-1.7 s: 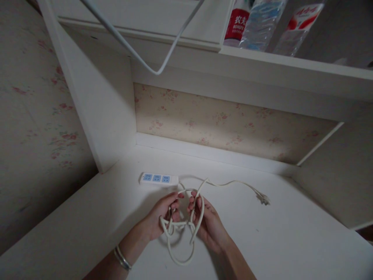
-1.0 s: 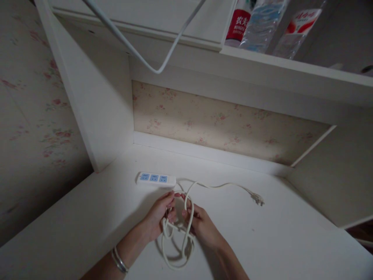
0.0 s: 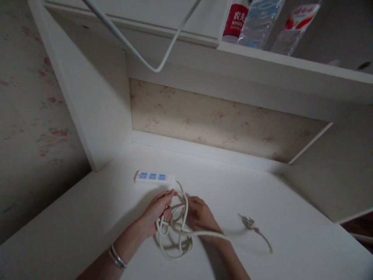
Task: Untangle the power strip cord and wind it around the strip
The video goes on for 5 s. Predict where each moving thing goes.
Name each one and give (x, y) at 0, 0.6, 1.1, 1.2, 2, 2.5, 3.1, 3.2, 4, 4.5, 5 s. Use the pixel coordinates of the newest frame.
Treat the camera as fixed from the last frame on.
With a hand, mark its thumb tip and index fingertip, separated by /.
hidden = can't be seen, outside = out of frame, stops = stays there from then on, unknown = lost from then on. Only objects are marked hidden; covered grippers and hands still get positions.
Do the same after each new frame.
white power strip with cord: (178, 221) (176, 217) (178, 214) (178, 214) (177, 215) (176, 215) (176, 211) stops
left hand: (177, 192)/(177, 195) (168, 186)/(168, 192) (169, 186)/(171, 190) (170, 186)/(173, 189) (169, 185)/(172, 189) (171, 186)/(167, 196) (170, 186)/(168, 190) (170, 186)/(169, 189) stops

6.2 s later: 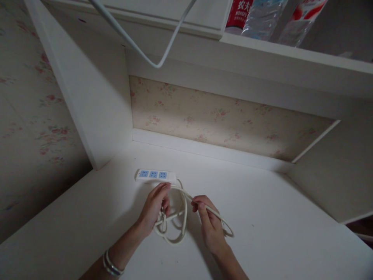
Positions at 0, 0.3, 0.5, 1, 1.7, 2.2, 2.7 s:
white power strip with cord: (176, 212) (177, 212) (177, 212) (175, 208) (177, 204) (176, 207) (178, 207)
left hand: (170, 187)/(172, 189) (176, 191)/(176, 188) (180, 194)/(180, 191) (174, 188)/(172, 188) (172, 186)/(169, 183) (173, 187)/(176, 188) (178, 192)/(180, 188)
right hand: (201, 205)/(193, 205) (194, 209)/(186, 208) (186, 208)/(179, 199) (216, 192)/(202, 185) (228, 193)/(219, 184) (187, 204)/(183, 198) (189, 204)/(196, 199)

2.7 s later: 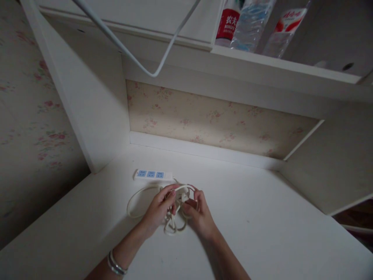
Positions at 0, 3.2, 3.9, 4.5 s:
white power strip with cord: (177, 206) (183, 192) (184, 191) (185, 195)
left hand: (177, 192)/(179, 189) (177, 199)/(182, 197) (169, 190)/(171, 188) (186, 209)/(186, 207)
right hand: (188, 203)/(194, 198) (213, 200)/(212, 191) (204, 190)/(204, 184) (198, 195)/(194, 191)

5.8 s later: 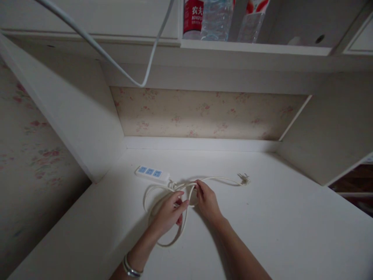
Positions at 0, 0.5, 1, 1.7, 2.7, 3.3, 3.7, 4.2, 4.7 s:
white power strip with cord: (182, 189) (180, 186) (178, 182) (178, 180) (178, 188) (177, 187) (174, 187) (178, 191) (185, 191)
left hand: (188, 202)/(187, 196) (179, 193)/(179, 203) (144, 183)/(147, 188) (175, 198)/(179, 189) (174, 192)/(177, 191) (168, 190)/(169, 189) (177, 194)/(178, 192) (168, 194)/(179, 191) (164, 186)/(176, 184)
right hand: (197, 188)/(192, 186) (202, 183)/(199, 180) (215, 180)/(211, 179) (201, 183)/(198, 183) (197, 183)/(194, 185) (203, 180)/(201, 181) (189, 194)/(184, 211) (208, 178)/(209, 189) (241, 178)/(238, 183)

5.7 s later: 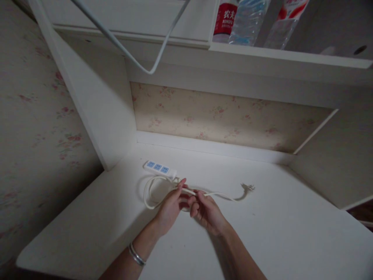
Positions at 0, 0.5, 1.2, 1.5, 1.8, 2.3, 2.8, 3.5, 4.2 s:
white power strip with cord: (180, 186) (192, 188) (202, 183) (200, 184) (195, 185) (184, 179) (182, 175) (183, 180) (190, 186)
left hand: (181, 186)/(187, 180) (175, 169)/(182, 170) (210, 167)/(208, 174) (199, 167)/(199, 172) (177, 181)/(180, 172) (145, 176)/(156, 167) (182, 179)/(180, 174) (178, 185)/(177, 184) (180, 195)/(187, 198)
right hand: (199, 191)/(189, 192) (245, 180)/(242, 181) (206, 200)/(202, 182) (214, 183)/(207, 185) (230, 181)/(224, 183) (245, 184)/(242, 184) (229, 182)/(227, 183) (230, 183)/(228, 179) (196, 195)/(193, 188)

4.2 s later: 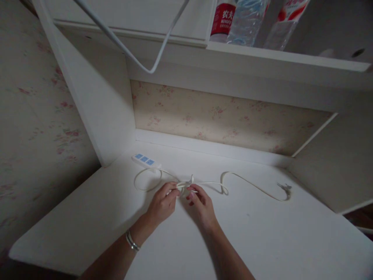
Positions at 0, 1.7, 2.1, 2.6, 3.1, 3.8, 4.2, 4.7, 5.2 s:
white power strip with cord: (185, 185) (187, 190) (186, 190) (185, 191) (186, 190) (184, 188) (182, 187) (182, 187) (177, 180)
left hand: (175, 194)/(181, 196) (177, 183)/(181, 189) (162, 173)/(163, 182) (164, 175)/(167, 172) (165, 181)/(169, 174) (179, 194)/(188, 187) (167, 183)/(171, 181) (144, 172)/(147, 170) (183, 198)/(191, 191)

